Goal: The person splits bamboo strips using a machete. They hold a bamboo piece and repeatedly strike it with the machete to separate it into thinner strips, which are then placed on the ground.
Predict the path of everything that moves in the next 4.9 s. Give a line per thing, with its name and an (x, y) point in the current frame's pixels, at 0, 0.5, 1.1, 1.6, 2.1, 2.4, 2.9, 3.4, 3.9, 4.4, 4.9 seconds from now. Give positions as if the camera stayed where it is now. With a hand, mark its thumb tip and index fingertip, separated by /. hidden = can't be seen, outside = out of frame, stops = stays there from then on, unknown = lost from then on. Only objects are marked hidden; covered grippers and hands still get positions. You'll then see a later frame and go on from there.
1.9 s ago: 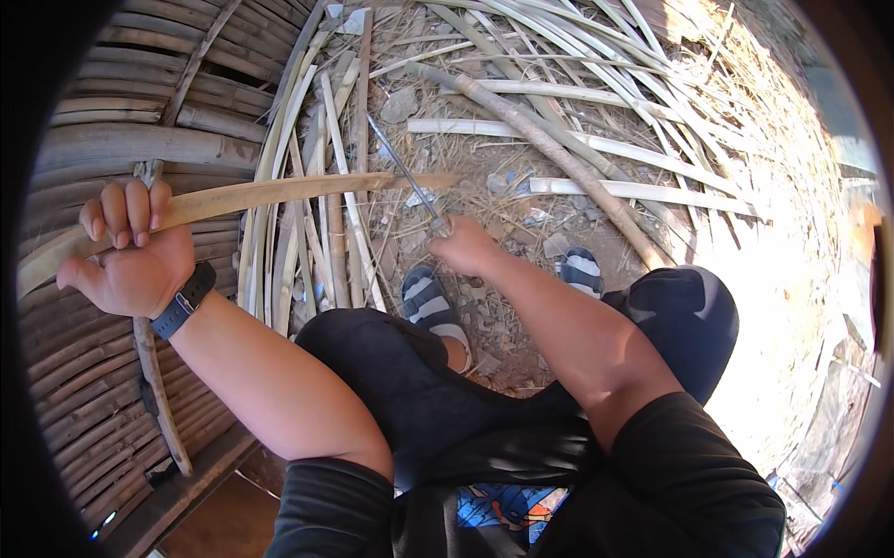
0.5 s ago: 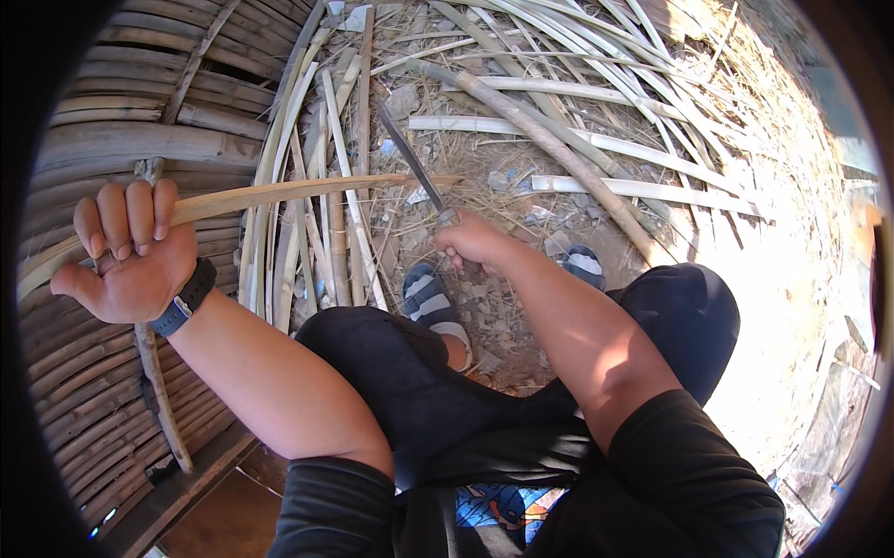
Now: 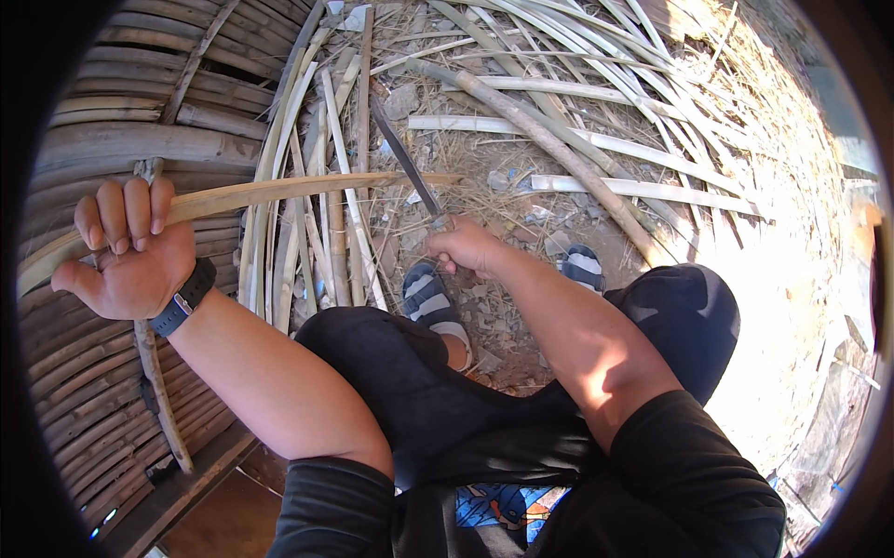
machete with wooden handle: (415, 177) (301, 179) (356, 161) (338, 174) (349, 171) (440, 184) (392, 180) (330, 192) (313, 203) (348, 177) (367, 175)
left hand: (54, 298)/(96, 247) (55, 298)/(98, 247) (53, 303)/(97, 256) (49, 289)/(94, 231) (50, 270)/(95, 209) (61, 280)/(100, 214) (65, 284)/(101, 213) (72, 279)/(103, 219) (75, 286)/(105, 223) (68, 275)/(102, 208) (69, 272)/(102, 211)
right hand: (432, 248)/(437, 238) (377, 259)/(375, 238) (409, 245)/(412, 234) (391, 251)/(395, 222) (397, 241)/(401, 213) (456, 249)/(465, 249) (415, 252)/(423, 239) (390, 265)/(393, 236) (373, 273)/(378, 246) (385, 261)/(394, 242) (396, 259)/(405, 239)

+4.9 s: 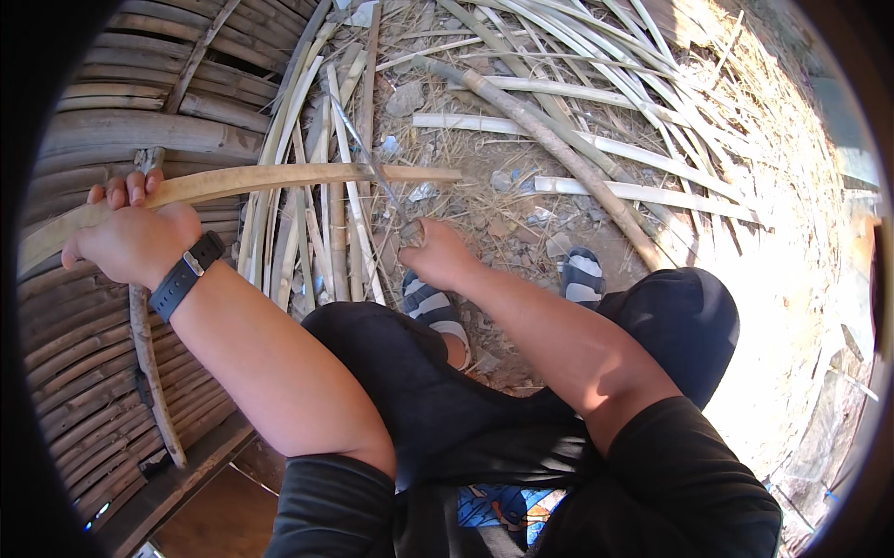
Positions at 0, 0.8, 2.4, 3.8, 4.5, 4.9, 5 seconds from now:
machete with wooden handle: (376, 169) hidden (739, 100) (729, 90) (727, 95) (714, 68) (686, 48)
narrow split bamboo strip: (244, 179) (295, 15) (328, 283) hidden hidden hidden hidden
wide split bamboo strip with nodes: hidden hidden (314, 216) (321, 214) (193, 221) (114, 256) (102, 260)
right hand: (402, 255)/(411, 236) (748, 50)/(755, 57) (717, 81)/(721, 97) (706, 78)/(714, 97) (706, 89)/(704, 97) (682, 72)/(681, 86) (652, 63)/(652, 74)

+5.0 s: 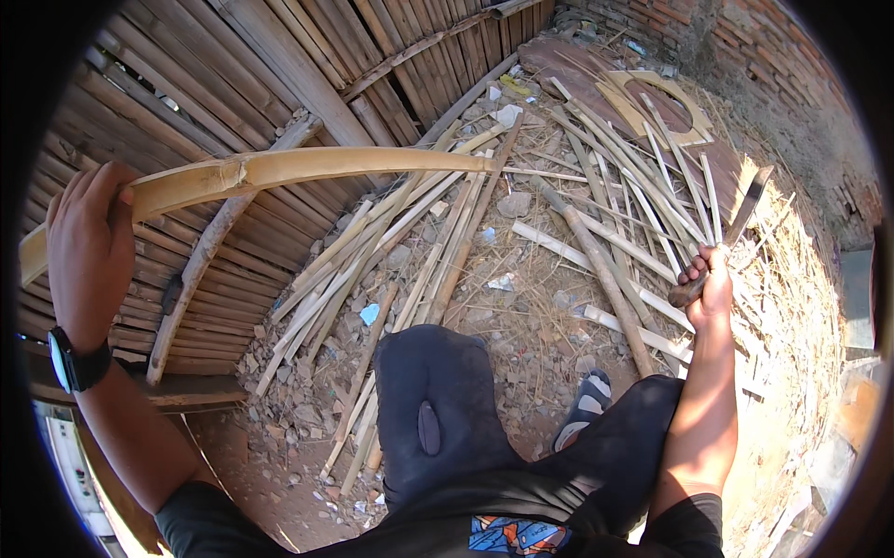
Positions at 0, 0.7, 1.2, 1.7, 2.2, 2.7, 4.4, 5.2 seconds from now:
machete with wooden handle: (729, 237) (619, 168) (727, 189) (732, 237) (743, 224) (750, 194) (605, 211) (561, 172)
wide split bamboo strip with nodes: (300, 165) (511, 223) (492, 214) (571, 206) (597, 222) (660, 184) hidden (391, 179)
left hand: (113, 188)/(116, 181) (354, 74)/(374, 64) (269, 176)/(271, 167) (330, 271)/(332, 267) (396, 269)/(395, 264) (607, 184)/(603, 168) unknown
right hand: (705, 244)/(702, 251) (592, 268)/(606, 262) (685, 247)/(688, 231) (698, 227)/(691, 226) (688, 214)/(689, 214) (680, 199)/(689, 205) (612, 273)/(628, 271) (535, 231)/(549, 224)

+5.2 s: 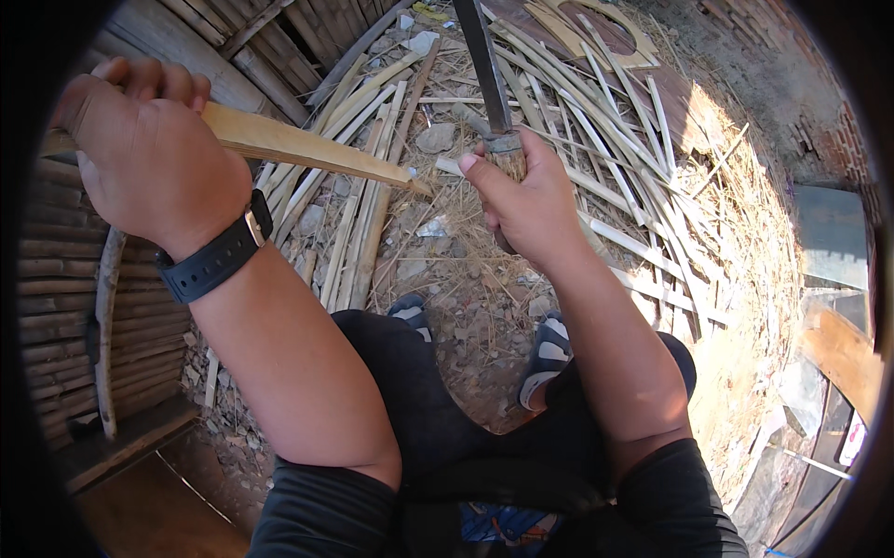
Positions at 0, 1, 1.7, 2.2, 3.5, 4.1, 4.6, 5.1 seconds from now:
machete with wooden handle: (492, 91) (421, 193) (476, 119) (444, 118) (456, 105) (451, 134) (437, 199) (441, 206)
wide split bamboo strip with nodes: (265, 138) (252, 134) (240, 147) (251, 142) (255, 155) (258, 148) (251, 152) (262, 144)
left hand: (77, 125)/(131, 65) (84, 111)/(125, 78) (74, 124)/(123, 88) (81, 116)/(124, 91) (100, 122)/(110, 114) (91, 106)/(112, 103) (91, 118)/(122, 112) (112, 100)/(134, 104)
right hand: (462, 171)/(479, 159) (440, 261)/(453, 244) (449, 224)/(467, 206) (442, 227)/(455, 205) (436, 218)/(449, 201) (448, 232)/(453, 219) (453, 259)/(458, 251) (461, 275)/(472, 259)

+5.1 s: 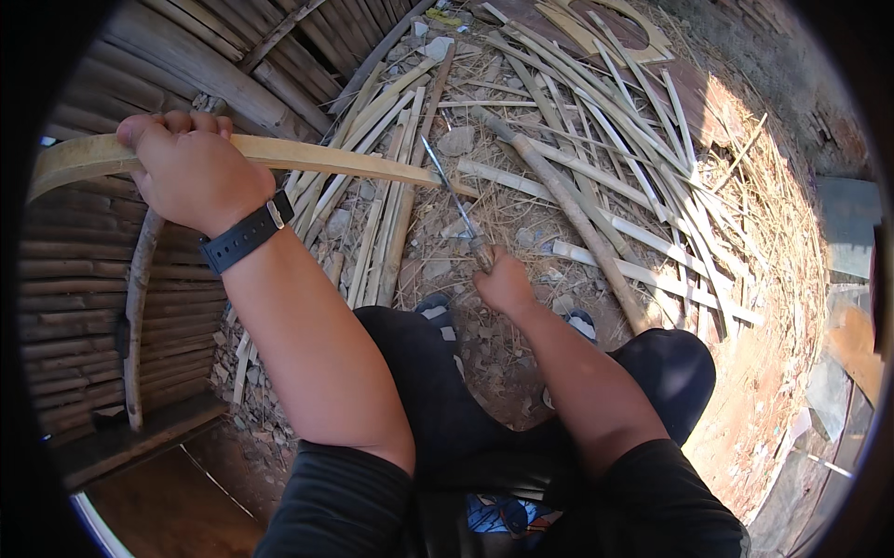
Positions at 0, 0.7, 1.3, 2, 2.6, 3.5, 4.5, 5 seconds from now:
machete with wooden handle: (458, 205) (469, 200) (442, 202) (486, 119) (449, 195) (433, 158) (392, 178) (445, 203)
left hand: (137, 120)/(159, 123) (146, 116)/(174, 118) (118, 134)/(134, 118) (169, 122)/(153, 113) (131, 119)/(135, 116) (169, 127)/(145, 132) (137, 124)/(148, 122) (145, 120)/(152, 119)
right hand: (480, 271)/(491, 256) (482, 270)/(494, 256) (464, 263)/(475, 256) (501, 203)/(509, 194) (461, 261)/(468, 253) (438, 251)/(450, 233) (427, 268)/(439, 248) (453, 274)/(465, 260)

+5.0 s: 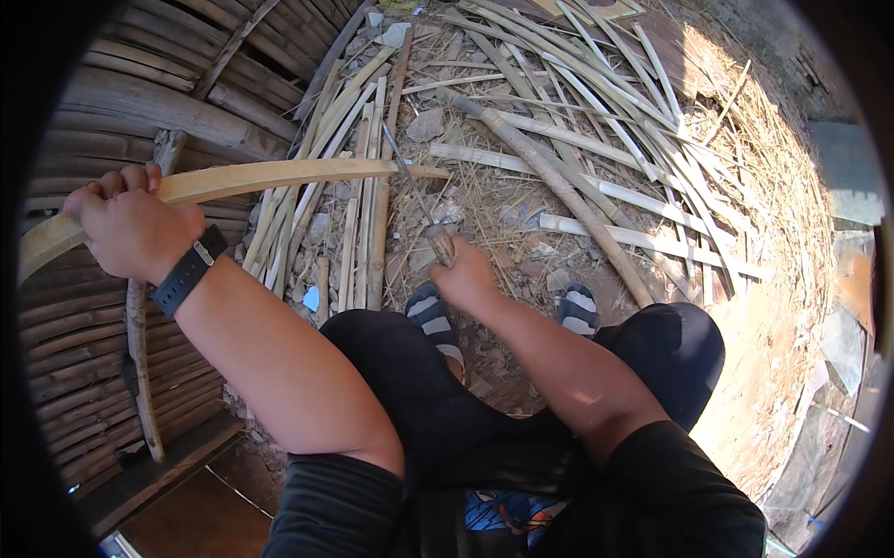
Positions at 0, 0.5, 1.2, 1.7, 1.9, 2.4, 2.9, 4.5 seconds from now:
machete with wooden handle: (418, 195) (435, 199) (439, 87) (485, 84) (651, 96) (470, 70) (660, 51) (829, 102)
wide split bamboo strip with nodes: (240, 179) (241, 183) (239, 169) (283, 144) (271, 132) (290, 124) (341, 108) outside
left hand: (98, 187)/(104, 183) (94, 201)/(98, 193) (61, 392)/(74, 389) (61, 372)/(71, 366) (64, 379)/(74, 373) (65, 353)/(77, 350) (88, 258)/(102, 259) (613, 48)/(583, 26)
right hand: (435, 268)/(447, 251) (445, 265)/(458, 252) (517, 176)/(527, 148) (569, 156)/(579, 140) (628, 142)/(636, 140) (573, 164)/(578, 138) (621, 99)/(622, 100) (778, 141)/(783, 109)

